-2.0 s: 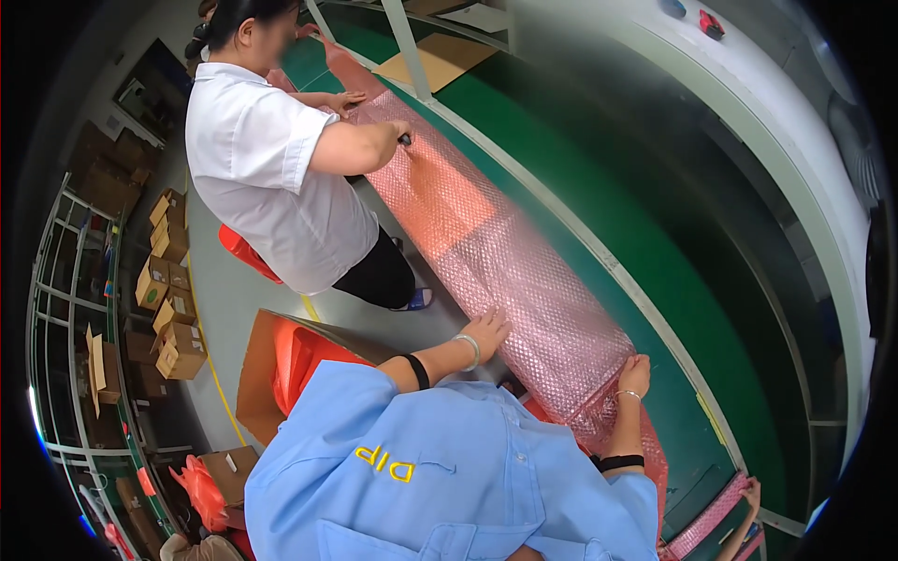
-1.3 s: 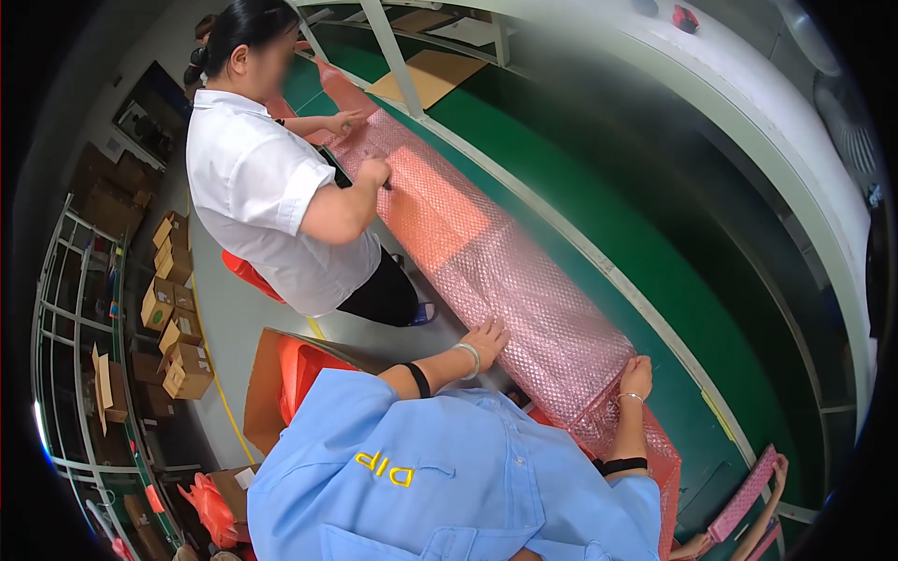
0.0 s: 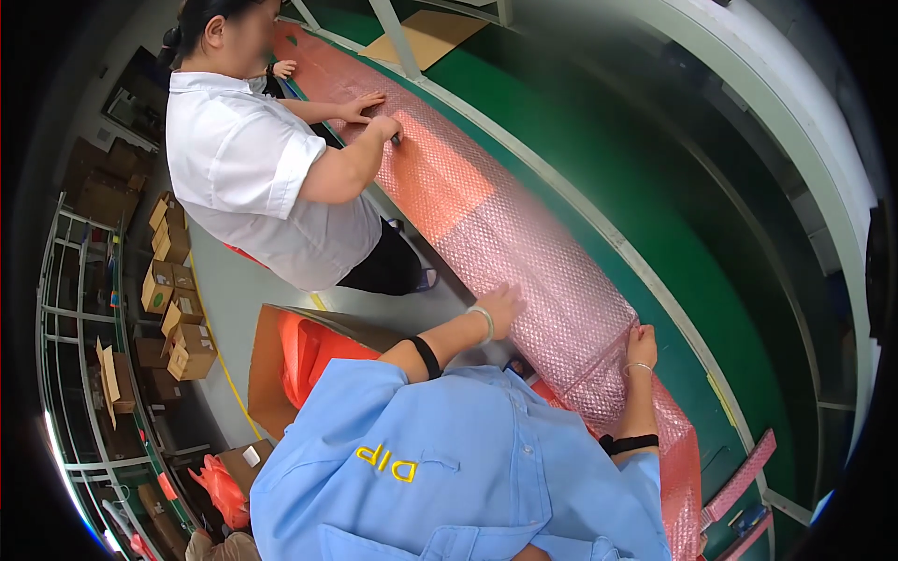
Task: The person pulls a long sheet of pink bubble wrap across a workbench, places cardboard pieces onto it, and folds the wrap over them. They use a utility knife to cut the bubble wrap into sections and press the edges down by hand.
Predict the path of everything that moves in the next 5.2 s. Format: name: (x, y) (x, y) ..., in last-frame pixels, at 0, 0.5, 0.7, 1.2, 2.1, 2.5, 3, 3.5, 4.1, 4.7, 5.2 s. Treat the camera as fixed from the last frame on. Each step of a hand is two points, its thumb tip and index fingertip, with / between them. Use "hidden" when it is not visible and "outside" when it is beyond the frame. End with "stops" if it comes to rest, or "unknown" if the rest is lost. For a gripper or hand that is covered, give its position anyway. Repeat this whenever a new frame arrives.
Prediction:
long pink bubble wrap sheet: (525, 266) (524, 265) (524, 266) (525, 266) (528, 267) (528, 269) (526, 274) (536, 277) (549, 287) (555, 290) (525, 323)
left hand: (505, 319)/(522, 299) (507, 336)/(529, 314) (507, 336)/(527, 316) (509, 335)/(527, 314) (517, 349)/(536, 330) (523, 363)/(538, 347) (529, 373)/(538, 363) (526, 375)/(538, 363) (529, 377)/(541, 367) (532, 379)/(550, 360) (483, 309)/(479, 287)

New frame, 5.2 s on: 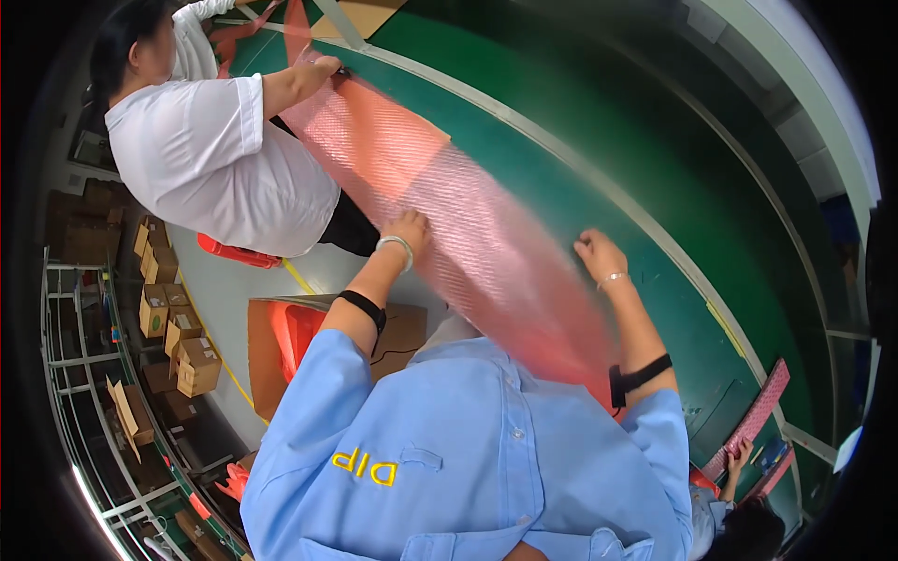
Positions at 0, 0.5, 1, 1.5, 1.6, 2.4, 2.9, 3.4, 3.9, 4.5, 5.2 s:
long pink bubble wrap sheet: (477, 245) (425, 209) (452, 225) (458, 196) (457, 195) (453, 202) (500, 165) (495, 216) (532, 220) (519, 179) (544, 224)
left hand: (429, 237)/(423, 217) (448, 242)/(446, 211) (443, 235)/(443, 205) (466, 243)/(473, 216) (463, 240)/(468, 212) (439, 217)/(437, 195) (456, 224)/(466, 203) (424, 197)/(436, 174) (433, 194)/(437, 184) (509, 236)/(524, 238) (518, 217)/(534, 223)
right hand: (581, 243)/(587, 238) (556, 374)/(561, 354) (622, 342)/(622, 348) (622, 221)/(632, 232) (604, 238)/(616, 247) (622, 347)/(624, 351) (557, 146)/(552, 138) (533, 353)/(552, 341) (648, 353)/(650, 354) (542, 240)/(550, 237) (573, 317)/(578, 298)

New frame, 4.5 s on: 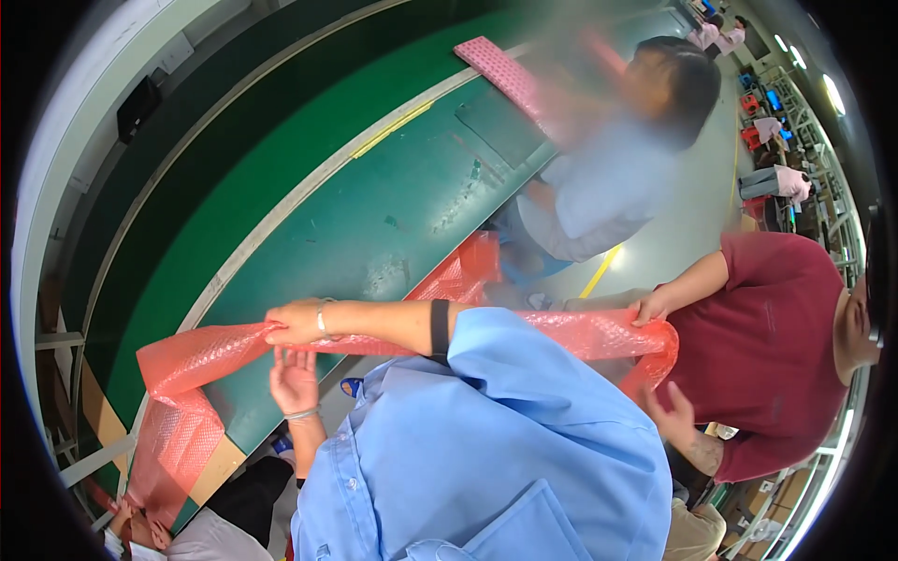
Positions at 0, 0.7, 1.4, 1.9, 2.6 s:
long pink bubble wrap sheet: (224, 351) (258, 338) (227, 323) (214, 378) (222, 391)
left hand: (276, 364)/(280, 348) (260, 352)/(268, 336) (323, 349)/(322, 344) (248, 389)/(222, 382) (285, 389)/(278, 376)
right hand: (272, 341)/(277, 327) (330, 332)/(319, 320) (377, 225)/(368, 205) (379, 229)/(365, 219) (302, 294)/(289, 274)

